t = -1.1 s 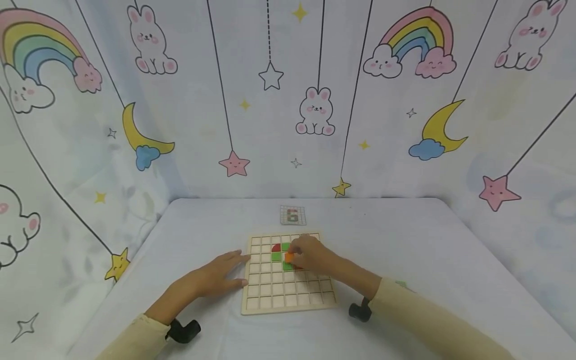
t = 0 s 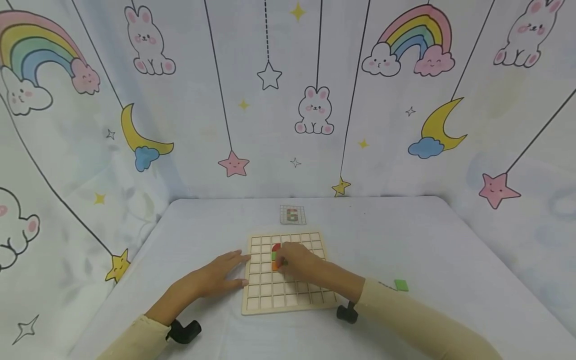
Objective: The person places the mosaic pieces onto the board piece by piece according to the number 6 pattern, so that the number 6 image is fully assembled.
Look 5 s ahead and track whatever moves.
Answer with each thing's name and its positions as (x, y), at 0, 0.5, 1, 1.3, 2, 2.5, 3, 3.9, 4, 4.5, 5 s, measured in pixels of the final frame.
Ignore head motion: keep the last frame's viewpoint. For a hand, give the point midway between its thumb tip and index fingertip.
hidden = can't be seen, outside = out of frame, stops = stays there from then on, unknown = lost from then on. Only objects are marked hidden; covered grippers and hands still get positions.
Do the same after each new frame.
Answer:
green square tile: (401, 285) (401, 285) (401, 285) (401, 285) (401, 285) (400, 284) (381, 270) (307, 270) (304, 271) stops
right hand: (279, 272) (296, 269) (360, 255) (390, 260) (404, 288) (403, 287) (383, 271) (308, 273) (305, 274) (302, 278) (304, 279)

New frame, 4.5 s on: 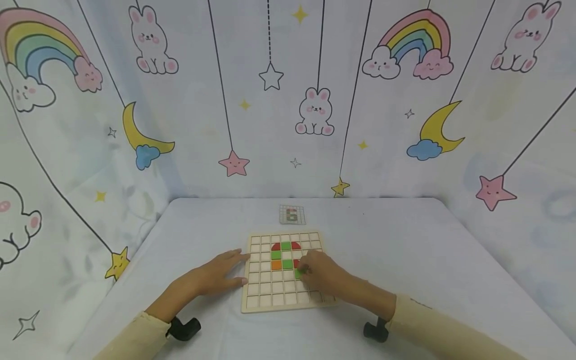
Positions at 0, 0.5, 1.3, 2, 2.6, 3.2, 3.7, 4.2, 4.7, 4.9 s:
orange square tile: (364, 285) (364, 285) (364, 285) (364, 285) (364, 282) (352, 268) (314, 264) (280, 270) (277, 276) (277, 275)
right hand: (301, 277) (303, 278) (357, 267) (367, 286) (368, 285) (355, 271) (316, 267) (282, 273) (278, 279) (279, 282)

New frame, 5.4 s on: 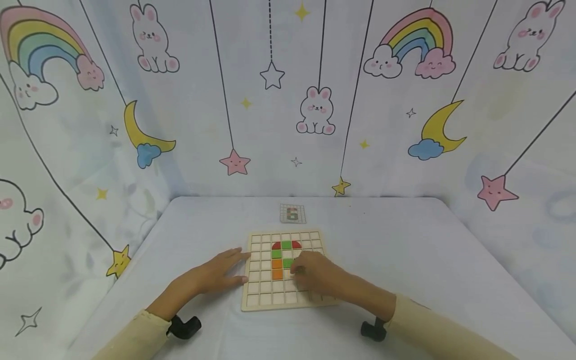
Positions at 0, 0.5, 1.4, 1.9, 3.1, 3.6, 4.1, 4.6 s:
red quarter-circle tile: hidden hidden (403, 300) (404, 299) (319, 276) (308, 275) (301, 284) (301, 283)
right hand: (294, 279) (353, 277) (406, 305) (406, 304) (318, 283) (307, 283) (302, 286) (302, 288)

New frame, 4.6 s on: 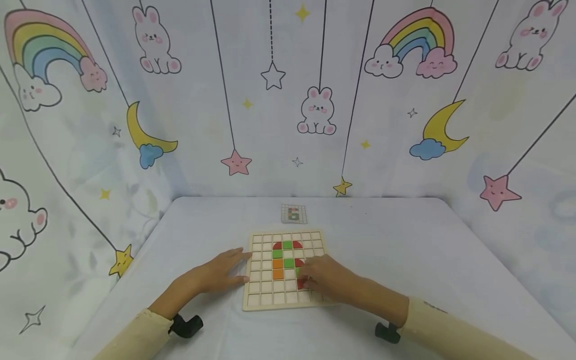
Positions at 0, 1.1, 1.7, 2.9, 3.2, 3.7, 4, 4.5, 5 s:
green square tile: (390, 302) (390, 302) (390, 298) (346, 272) (319, 272) (291, 279) (290, 283) stops
right hand: (303, 287) (378, 289) (389, 302) (347, 275) (319, 276) (290, 284) (289, 287) (289, 291) (299, 286)

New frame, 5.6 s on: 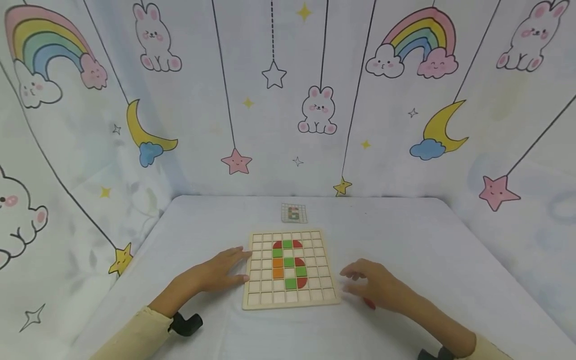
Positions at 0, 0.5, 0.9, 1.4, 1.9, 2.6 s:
red quarter-circle tile: (370, 304) (369, 300) (369, 300) (367, 296) (341, 277) (286, 284)
right hand: (344, 285) (372, 304) (373, 305) (370, 302) (342, 283) (290, 290)

